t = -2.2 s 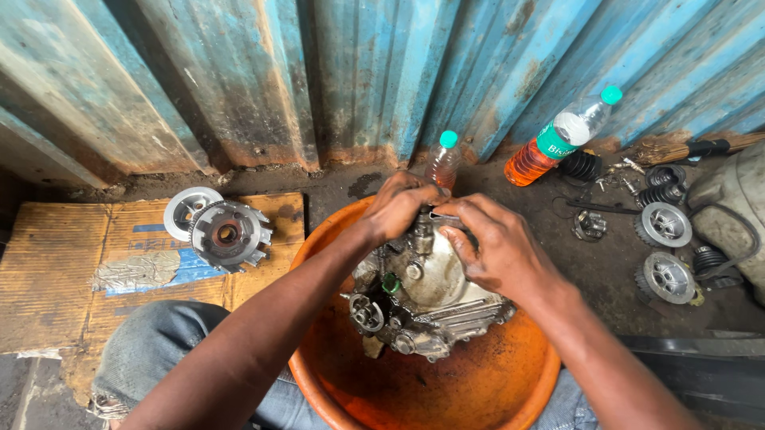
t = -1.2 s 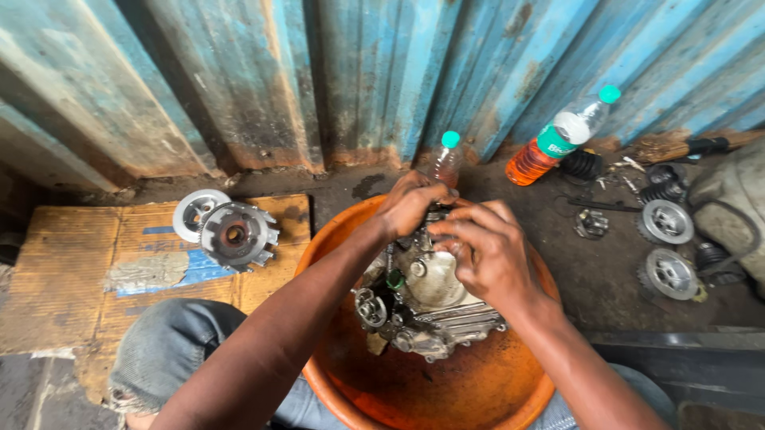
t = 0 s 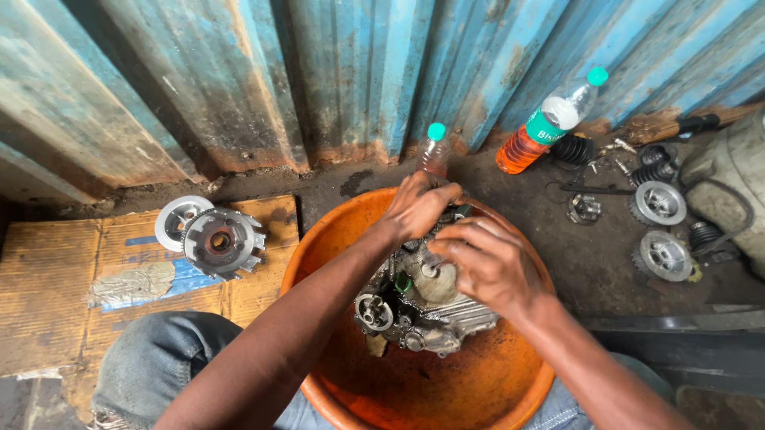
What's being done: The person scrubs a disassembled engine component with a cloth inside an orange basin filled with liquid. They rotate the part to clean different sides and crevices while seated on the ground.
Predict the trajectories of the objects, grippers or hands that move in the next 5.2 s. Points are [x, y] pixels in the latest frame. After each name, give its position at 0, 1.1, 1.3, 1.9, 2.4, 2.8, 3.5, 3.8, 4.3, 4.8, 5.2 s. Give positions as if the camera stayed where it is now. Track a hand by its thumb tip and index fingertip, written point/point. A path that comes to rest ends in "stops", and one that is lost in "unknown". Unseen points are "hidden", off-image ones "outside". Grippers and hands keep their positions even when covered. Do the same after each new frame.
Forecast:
grimy metal engine casing: [424, 287] [422, 282] [414, 275] [386, 266] [383, 228] [381, 254] [407, 277] [407, 282] stops
small metal scraper blade: [433, 259] [445, 284] [481, 257] hidden hidden hidden hidden hidden hidden hidden hidden
small brush with wooden handle and red band: [377, 344] [377, 344] [377, 344] [377, 344] [393, 333] [419, 306] [465, 259] [437, 240] [424, 257] hidden hidden
left hand: [457, 187]/[450, 199] [444, 187]/[433, 189] [410, 183]/[409, 192] [360, 198]/[354, 185] [379, 153]/[362, 141] [368, 168]/[353, 165] [422, 190]/[393, 189] [435, 196]/[402, 194] [440, 194]/[408, 194] [435, 198]/[407, 199] [438, 197]/[411, 204]
right hand: [461, 247]/[445, 237] [471, 278]/[443, 271] [489, 259]/[487, 248] [464, 282]/[461, 278] [412, 336]/[379, 312] [401, 278]/[396, 264] [479, 266]/[465, 250] [447, 236]/[431, 229] [440, 249]/[425, 246] [436, 252]/[424, 247] [439, 244]/[431, 243]

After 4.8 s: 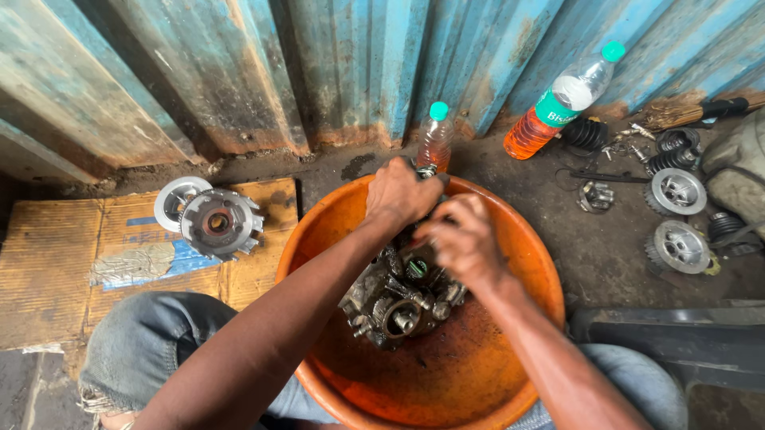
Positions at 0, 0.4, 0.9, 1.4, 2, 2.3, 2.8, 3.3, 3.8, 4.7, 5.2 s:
small brush with wooden handle and red band: hidden hidden hidden [421, 241] [432, 226] [434, 226] [436, 224] [429, 233] [434, 225] [451, 218] [446, 219]
right hand: [437, 236]/[425, 231] [441, 228]/[433, 226] [444, 239]/[433, 235] [451, 226]/[437, 224] [454, 222]/[440, 219] [447, 225]/[440, 225] [455, 219]/[445, 218] [442, 226]/[437, 231] [450, 225]/[437, 222] [451, 217]/[452, 203] [440, 223]/[430, 227]

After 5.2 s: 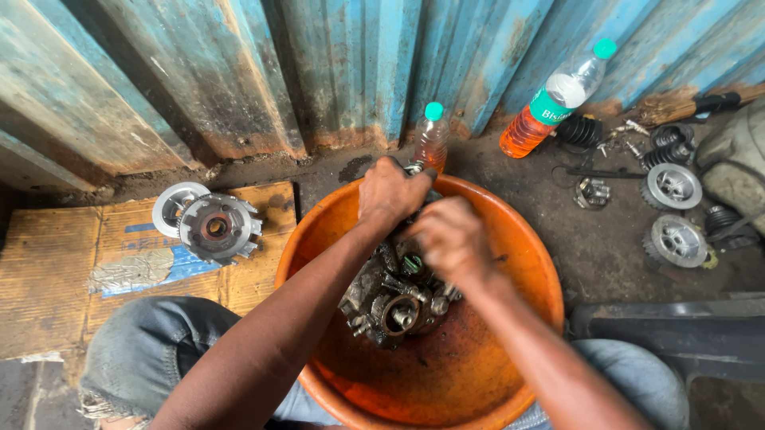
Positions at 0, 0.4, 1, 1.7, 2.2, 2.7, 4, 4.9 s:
grimy metal engine casing: [402, 268] [403, 265] [401, 266] [398, 265] [396, 270] [392, 280] [400, 283] [407, 279]
left hand: [430, 173]/[395, 177] [427, 172]/[395, 183] [426, 173]/[394, 184] [428, 160]/[416, 173] [431, 159]/[394, 168] [430, 161]/[382, 179] [406, 168]/[378, 173] [400, 184]/[387, 182]
right hand: [436, 222]/[426, 226] [445, 216]/[439, 214] [440, 223]/[434, 225] [432, 202]/[444, 204] [433, 198]/[446, 214] [441, 168]/[435, 191] [423, 189]/[421, 204] [417, 186]/[426, 193]

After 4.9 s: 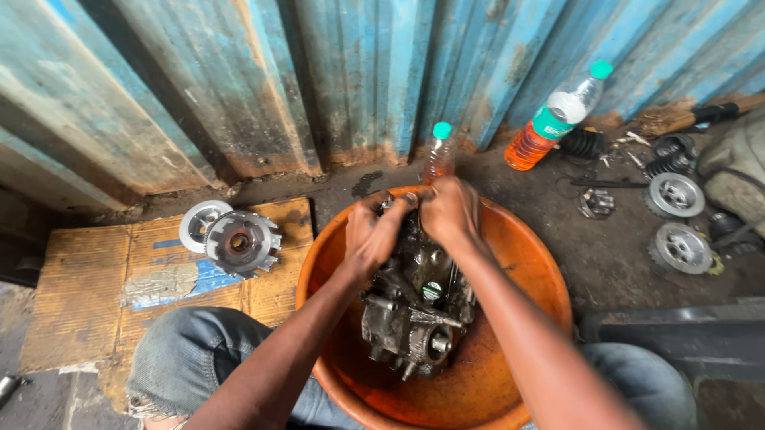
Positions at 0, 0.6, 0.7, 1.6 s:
small brush with wooden handle and red band: hidden [399, 226] [420, 210] [420, 235]
left hand: [409, 202]/[395, 200] [394, 192]/[402, 210] [395, 194]/[400, 211] [402, 197]/[410, 209]
right hand: [424, 203]/[433, 210] [419, 216]/[405, 213] [428, 210]/[413, 208] [436, 223]/[429, 222]

